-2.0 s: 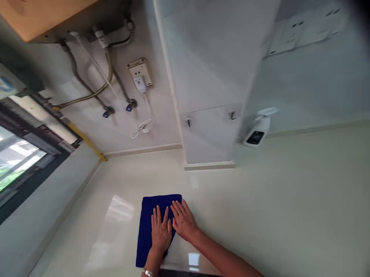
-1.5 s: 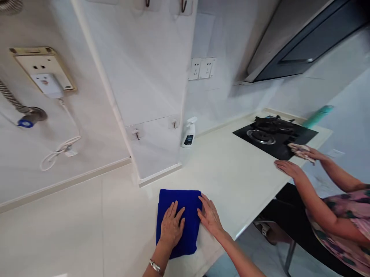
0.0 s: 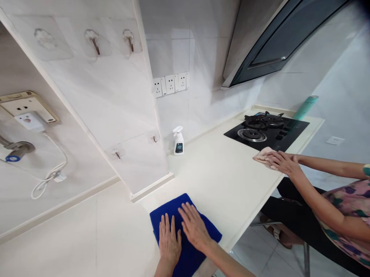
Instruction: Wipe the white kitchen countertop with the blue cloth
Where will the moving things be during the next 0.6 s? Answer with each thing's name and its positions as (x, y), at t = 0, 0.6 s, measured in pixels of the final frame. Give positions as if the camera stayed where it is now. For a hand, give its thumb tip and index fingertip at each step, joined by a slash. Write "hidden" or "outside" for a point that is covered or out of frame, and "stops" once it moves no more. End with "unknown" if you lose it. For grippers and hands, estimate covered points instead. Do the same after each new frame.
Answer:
blue cloth: (182, 233) (181, 220)
left hand: (174, 230)/(174, 216) (173, 219)/(172, 205)
right hand: (188, 222)/(181, 209) (181, 214)/(173, 202)

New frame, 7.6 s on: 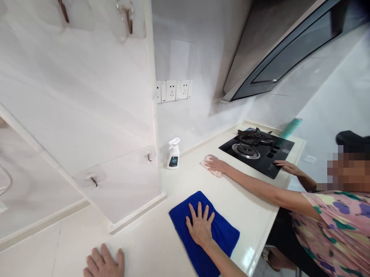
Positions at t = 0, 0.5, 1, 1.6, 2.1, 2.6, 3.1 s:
blue cloth: (203, 234) (189, 199) (181, 191) (193, 235) outside (219, 270) outside
right hand: (187, 217)/(190, 204) (178, 189)/(183, 181) (170, 182)/(174, 175) (176, 229)/(177, 213) outside/(180, 264) (203, 254)/(206, 236) outside

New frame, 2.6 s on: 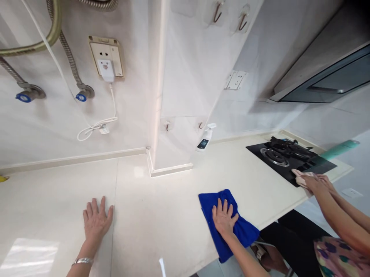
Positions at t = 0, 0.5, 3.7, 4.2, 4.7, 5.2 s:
blue cloth: (225, 222) (162, 234) (216, 207) (207, 211) stops
right hand: (216, 208)/(220, 200) (149, 234)/(150, 213) (219, 204)/(222, 195) (213, 213)/(210, 201) (220, 221)/(222, 210) (233, 227)/(236, 222)

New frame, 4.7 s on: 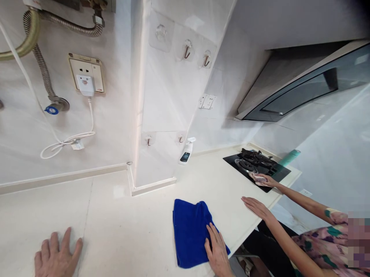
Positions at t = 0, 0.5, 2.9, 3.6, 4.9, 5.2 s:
blue cloth: (195, 231) (193, 232) (193, 232) (218, 212) (186, 226) (186, 227)
left hand: (77, 243)/(67, 231) (132, 243)/(138, 233) (171, 251)/(166, 250) (196, 202)/(184, 202) (168, 254)/(166, 252) (163, 249)/(161, 247)
right hand: (207, 240)/(208, 227) (220, 245)/(222, 238) (222, 233)/(218, 228) (239, 197)/(229, 191) (217, 244)/(212, 233) (216, 236)/(210, 230)

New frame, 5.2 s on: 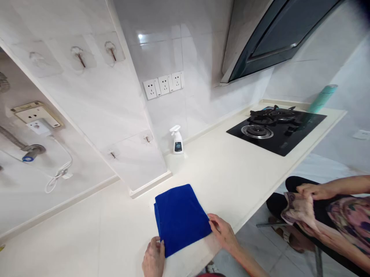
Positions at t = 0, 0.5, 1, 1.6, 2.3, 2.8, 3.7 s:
blue cloth: (180, 219) (181, 217) (182, 221) (175, 214) (172, 197) (176, 212) (211, 216)
left hand: (160, 242)/(160, 240) (162, 239)/(161, 243) (169, 262)/(163, 249) (142, 230)/(146, 222) (156, 227)/(161, 223) (162, 246)/(166, 243) (129, 232)/(121, 226)
right hand: (211, 222)/(207, 217) (211, 224)/(207, 218) (218, 237)/(206, 228) (214, 199)/(205, 188) (205, 199)/(196, 196) (198, 209)/(190, 203) (204, 212)/(199, 199)

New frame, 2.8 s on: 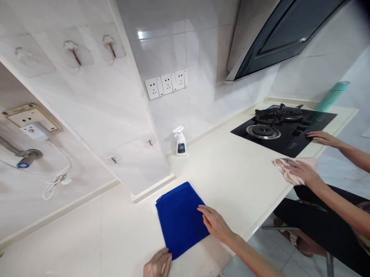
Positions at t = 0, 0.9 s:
blue cloth: (182, 219) (219, 223)
left hand: (167, 256)/(171, 252) (132, 239)/(123, 232)
right hand: (204, 216)/(196, 209) (211, 218)/(205, 204)

